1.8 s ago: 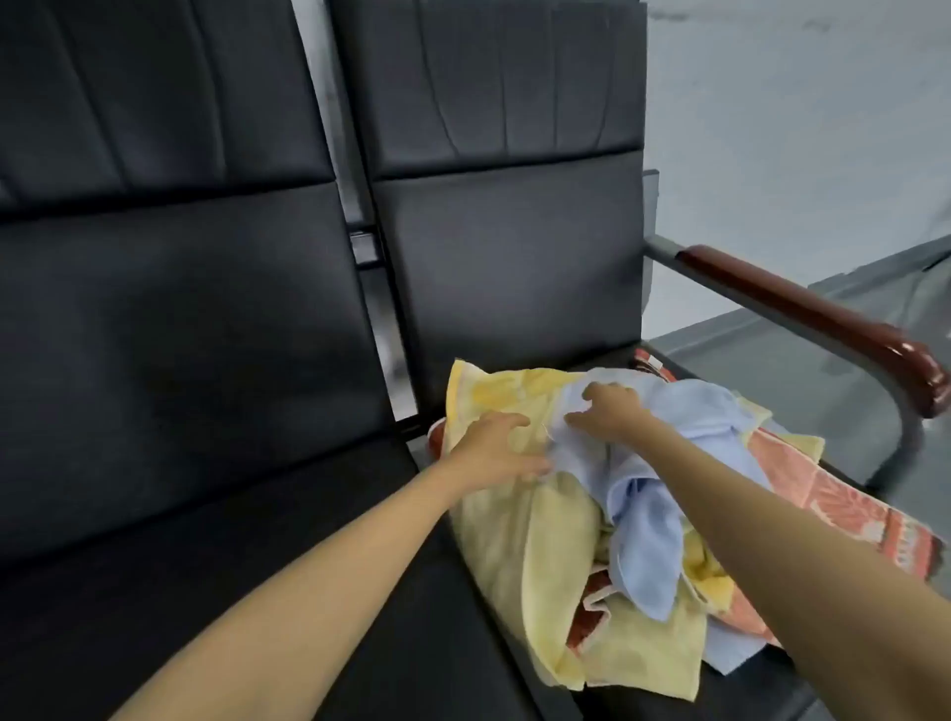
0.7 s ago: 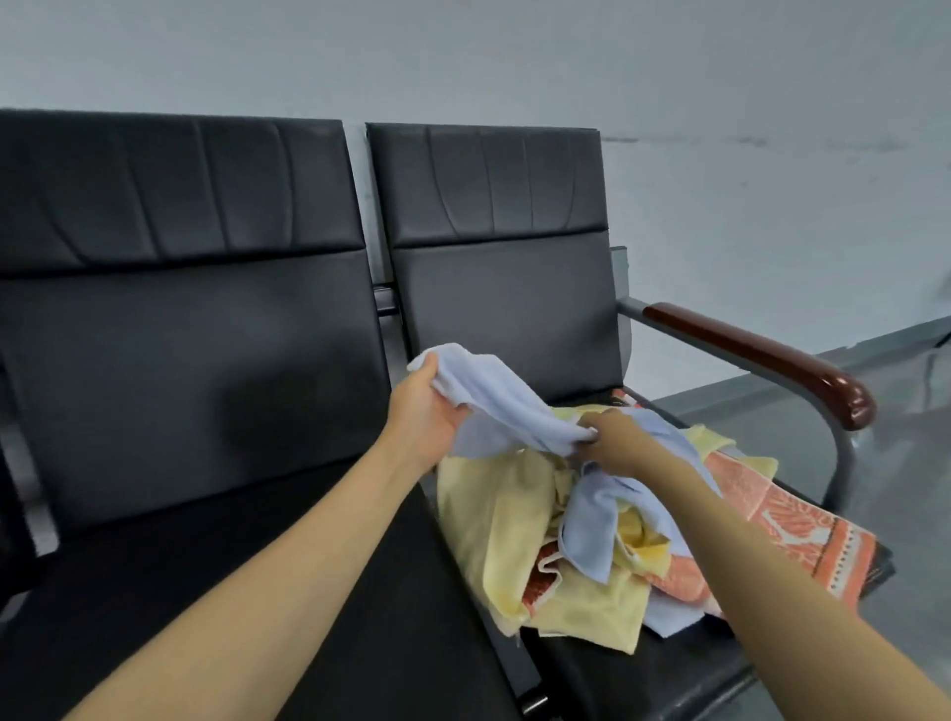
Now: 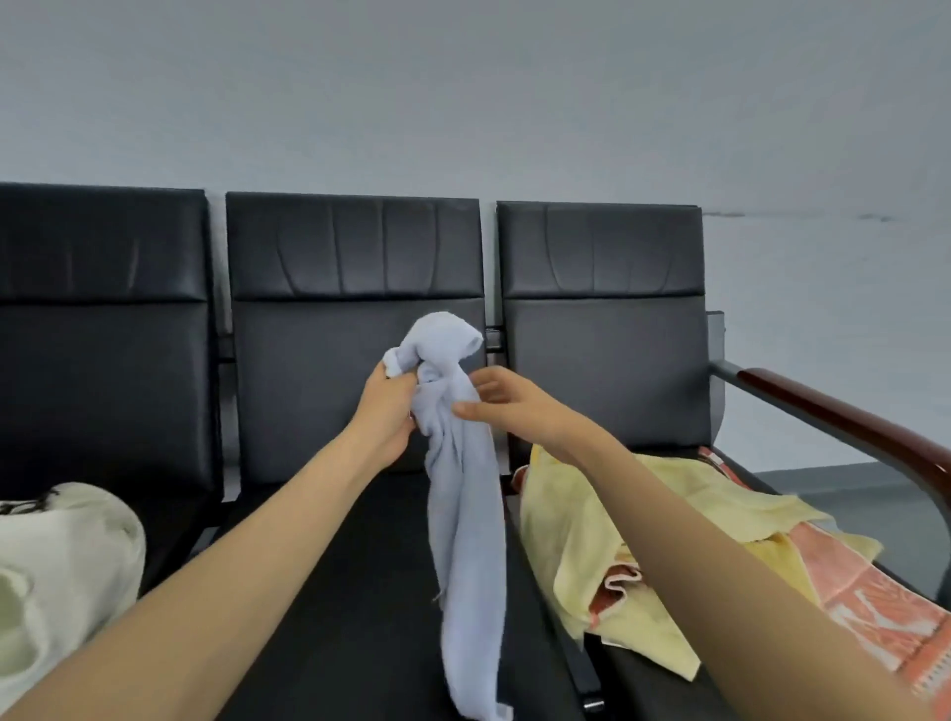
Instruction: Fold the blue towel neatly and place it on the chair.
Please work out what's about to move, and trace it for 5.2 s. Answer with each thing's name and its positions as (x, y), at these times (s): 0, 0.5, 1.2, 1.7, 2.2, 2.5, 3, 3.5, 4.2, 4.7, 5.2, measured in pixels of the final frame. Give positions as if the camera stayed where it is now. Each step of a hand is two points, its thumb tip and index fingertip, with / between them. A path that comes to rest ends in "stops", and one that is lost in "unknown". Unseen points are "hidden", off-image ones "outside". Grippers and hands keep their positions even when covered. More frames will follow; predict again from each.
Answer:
light blue towel: (464, 498) (333, 548) (367, 576) (374, 576) (363, 605) (376, 584) (373, 598) (371, 584) (371, 612) (371, 550) (368, 630)
left hand: (432, 363)/(435, 367) (333, 465)/(348, 473) (364, 527)/(378, 545) (355, 577)/(346, 587) (369, 544)/(363, 547) (344, 613)/(310, 616) (333, 680)/(312, 652) (321, 563)/(317, 562) (322, 644)/(303, 649) (299, 543)/(304, 545) (320, 709)/(310, 665)
right hand: (453, 405)/(463, 385) (356, 502)/(362, 476) (411, 558)/(401, 523) (460, 490)/(460, 500) (373, 558)/(373, 550) (439, 512)/(428, 530) (438, 648)/(451, 627) (434, 548)/(432, 551) (436, 621)/(436, 617) (427, 515)/(415, 514) (448, 655)/(444, 635)

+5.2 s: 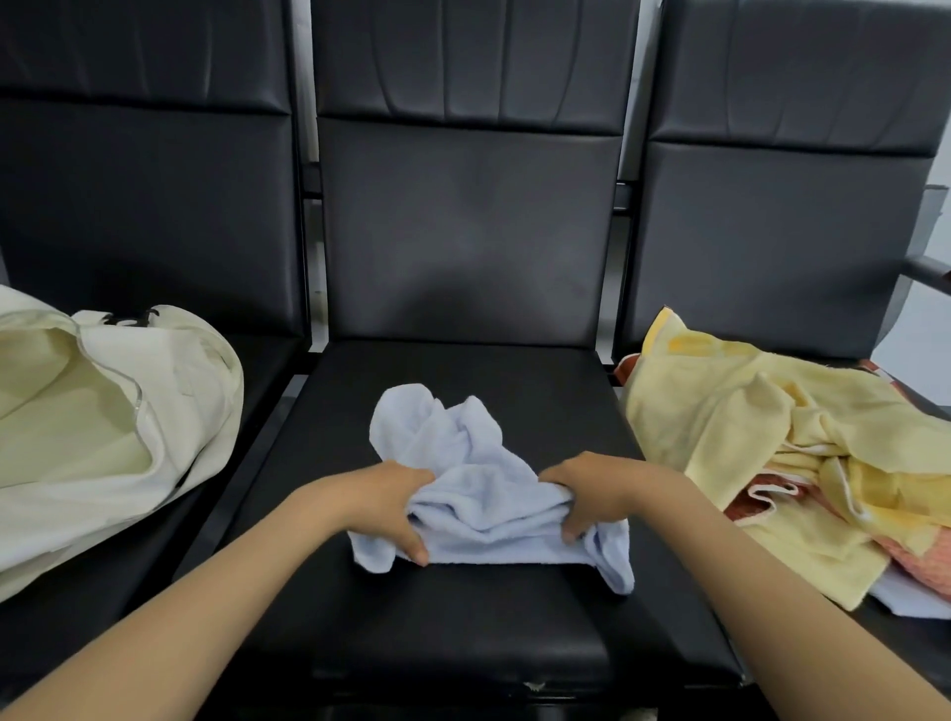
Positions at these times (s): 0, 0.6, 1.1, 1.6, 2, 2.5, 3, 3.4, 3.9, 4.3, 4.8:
light blue towel: (478, 494) (487, 447) (489, 495) (489, 421) (496, 286) (471, 369) (475, 443) (476, 448) (475, 503) (471, 499) (480, 508)
left hand: (431, 559)/(419, 516) (459, 449)/(452, 434) (436, 506)/(421, 490) (436, 380)/(458, 351) (412, 178)/(406, 182) (410, 411)/(393, 407) (439, 443)/(386, 455) (423, 440)/(407, 432) (428, 469)/(397, 456) (441, 414)/(441, 400) (405, 443)/(387, 453)
right hand: (564, 534)/(559, 514) (536, 435)/(549, 432) (537, 502)/(548, 483) (549, 394)/(544, 371) (554, 197)/(565, 192) (545, 395)/(528, 382) (510, 442)/(521, 446) (527, 447)/(528, 440) (526, 474)/(541, 465) (508, 419)/(504, 398) (556, 450)/(568, 444)

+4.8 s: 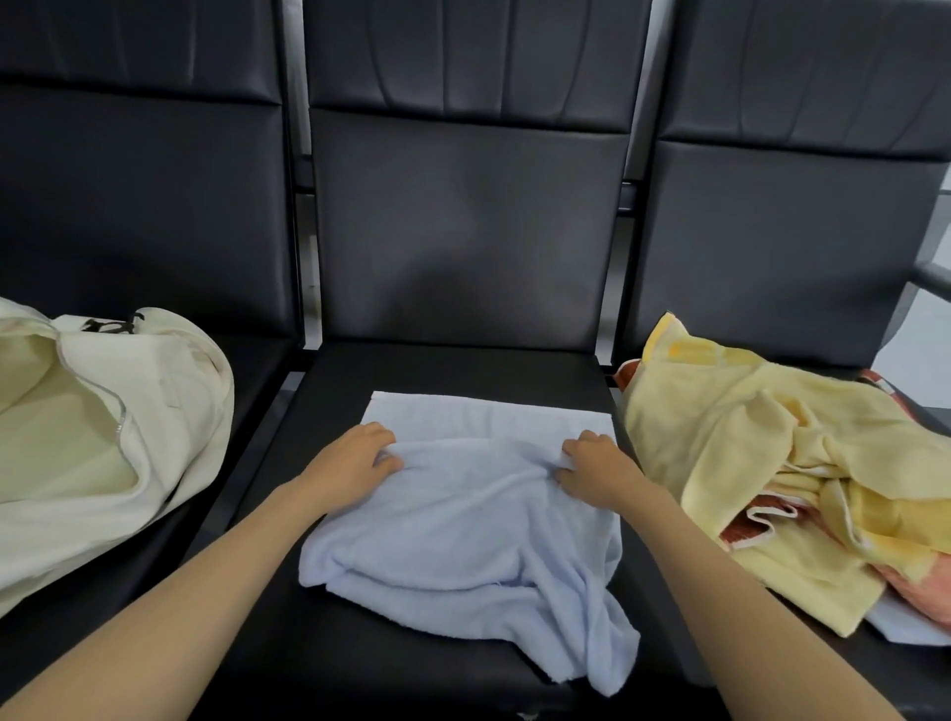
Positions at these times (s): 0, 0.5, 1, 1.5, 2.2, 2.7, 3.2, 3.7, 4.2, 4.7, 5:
light blue towel: (475, 523) (460, 532) (464, 528) (458, 536) (479, 480) (509, 293) (495, 443) (486, 301) (476, 518) (463, 461) (468, 467)
left hand: (400, 457)/(382, 466) (378, 427)/(356, 436) (355, 411)/(343, 419) (352, 418)/(336, 406) (353, 318)/(347, 326) (288, 113)/(291, 122) (302, 189)/(294, 217) (292, 252)/(295, 277) (338, 442)/(315, 466) (330, 373)/(328, 390) (363, 415)/(353, 388)
right hand: (554, 465)/(566, 457) (545, 455)/(563, 448) (558, 392)/(557, 391) (550, 411)/(553, 402) (635, 351)/(645, 358) (809, 142)/(790, 146) (715, 221)/(703, 234) (678, 259)/(661, 267) (624, 461)/(627, 471) (576, 371)/(581, 391) (548, 396)/(566, 399)

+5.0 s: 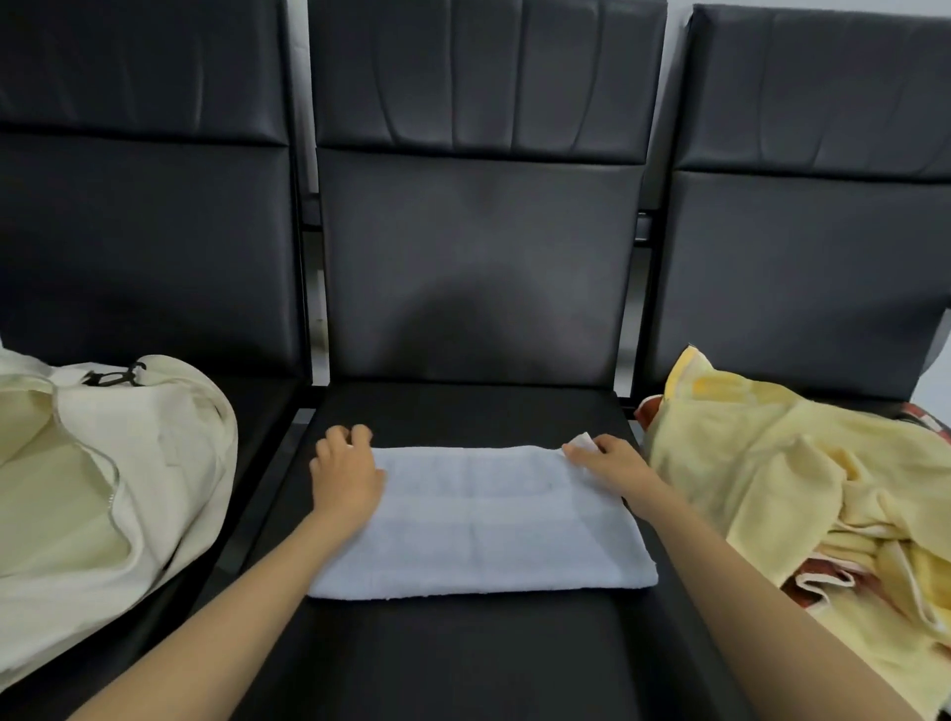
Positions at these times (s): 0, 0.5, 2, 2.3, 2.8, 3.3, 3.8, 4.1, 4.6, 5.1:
light blue towel: (483, 520) (470, 534) (479, 541) (483, 548) (472, 530) (459, 514) (454, 532) (493, 546) (512, 540) (509, 532)
left hand: (372, 465)/(361, 435) (485, 466)/(516, 501) (490, 510)/(493, 515) (501, 475)/(510, 477) (361, 503)/(348, 466) (354, 475)/(333, 433) (449, 460)/(451, 405) (514, 503)/(509, 440) (500, 494)/(508, 466) (465, 524)/(438, 526)
right hand: (567, 443)/(586, 442) (527, 539)/(525, 529) (508, 561)/(527, 530) (555, 498)/(557, 477) (529, 506)/(536, 468) (493, 534)/(502, 471) (466, 522)/(467, 489) (543, 502)/(536, 519) (543, 519)/(536, 504) (539, 520)/(572, 480)

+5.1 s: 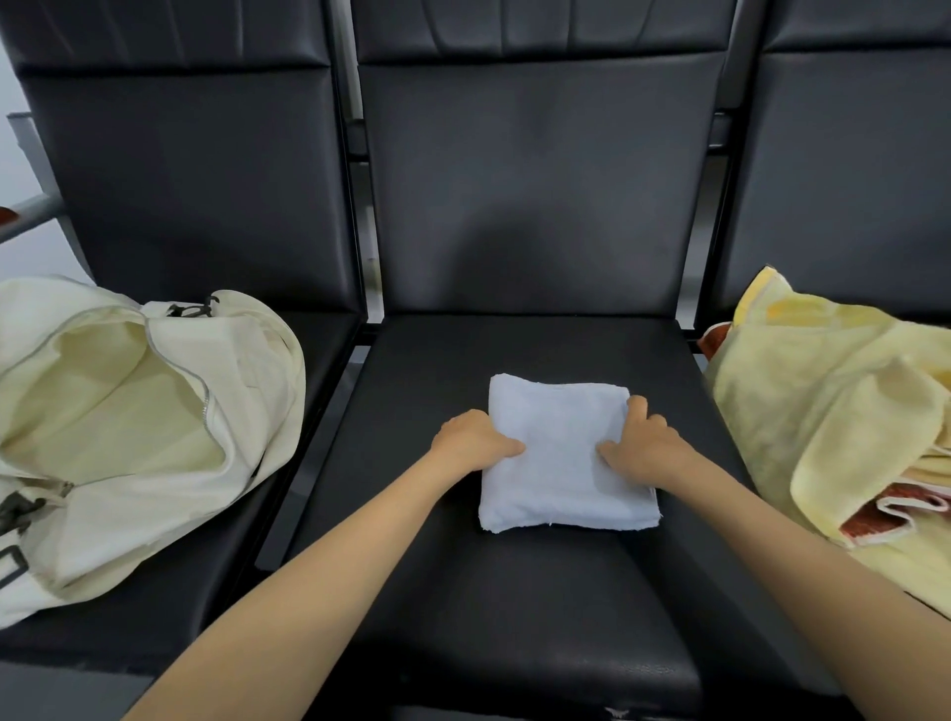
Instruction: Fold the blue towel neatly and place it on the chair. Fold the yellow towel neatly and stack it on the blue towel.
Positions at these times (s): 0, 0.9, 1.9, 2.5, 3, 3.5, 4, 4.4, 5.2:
light blue towel: (565, 453) (558, 414) (556, 412) (557, 409) (480, 334) (437, 316) stops
plain pale yellow towel: (847, 409) (847, 409) (847, 409) (847, 409) (847, 409) (847, 409) (847, 409) (847, 409) outside
left hand: (522, 445)/(495, 446) (506, 421)/(515, 354) (504, 399)/(511, 381) (513, 402)/(486, 387) (433, 337)/(415, 322) (405, 316)/(403, 292) (408, 319)/(412, 302) (494, 381)/(490, 357) (852, 466)/(821, 454)
right hand: (595, 443)/(630, 406) (602, 434)/(589, 375) (605, 402)/(604, 403) (599, 415)/(609, 371) (516, 338)/(551, 303) (486, 335)/(477, 323) (481, 340)/(473, 317) (562, 350)/(562, 325) (927, 447)/(909, 400)

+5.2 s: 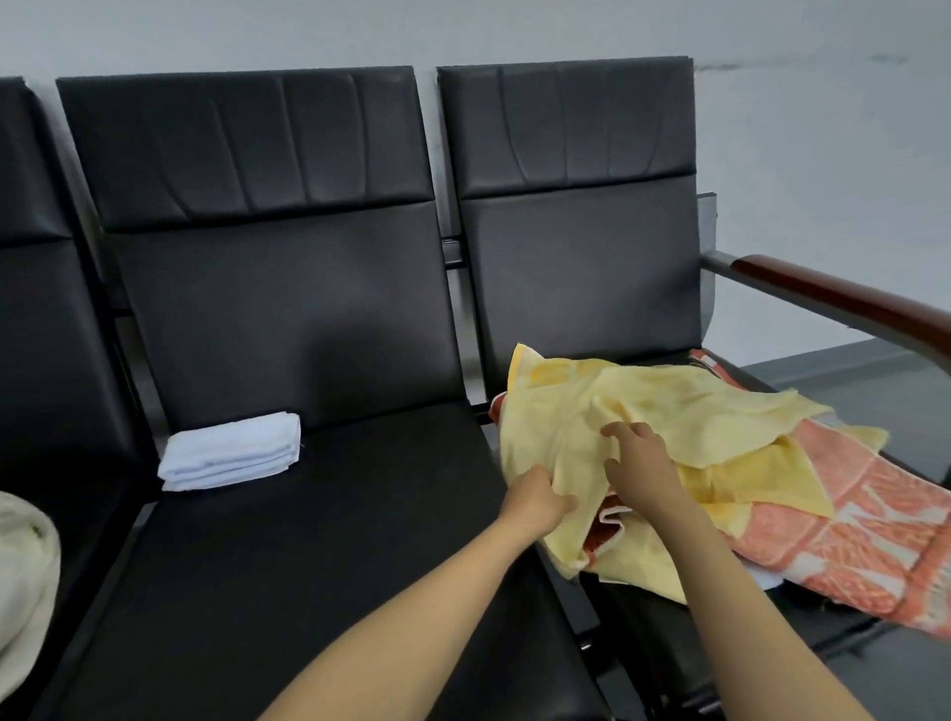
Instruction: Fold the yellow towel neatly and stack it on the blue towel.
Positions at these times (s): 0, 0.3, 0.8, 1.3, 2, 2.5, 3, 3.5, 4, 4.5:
plain pale yellow towel: (624, 416) (614, 417) (579, 420) (552, 442) (336, 484) (355, 546) (371, 511) (351, 502) (371, 514) (369, 505)
left hand: (578, 492)/(561, 488) (534, 424)/(537, 425) (562, 471)/(535, 417) (469, 415)/(497, 410) (301, 423)/(297, 410) (280, 597)/(268, 573) (242, 545)/(256, 534) (300, 546)/(297, 548) (268, 577)/(273, 604) (327, 590)/(325, 581)
right hand: (617, 462)/(604, 429) (613, 458)/(598, 413) (583, 414)/(563, 398) (597, 453)/(602, 437) (372, 453)/(388, 415) (334, 563)/(342, 545) (413, 545)/(403, 538) (323, 508)/(327, 517) (403, 592)/(395, 576) (397, 559)/(400, 541)

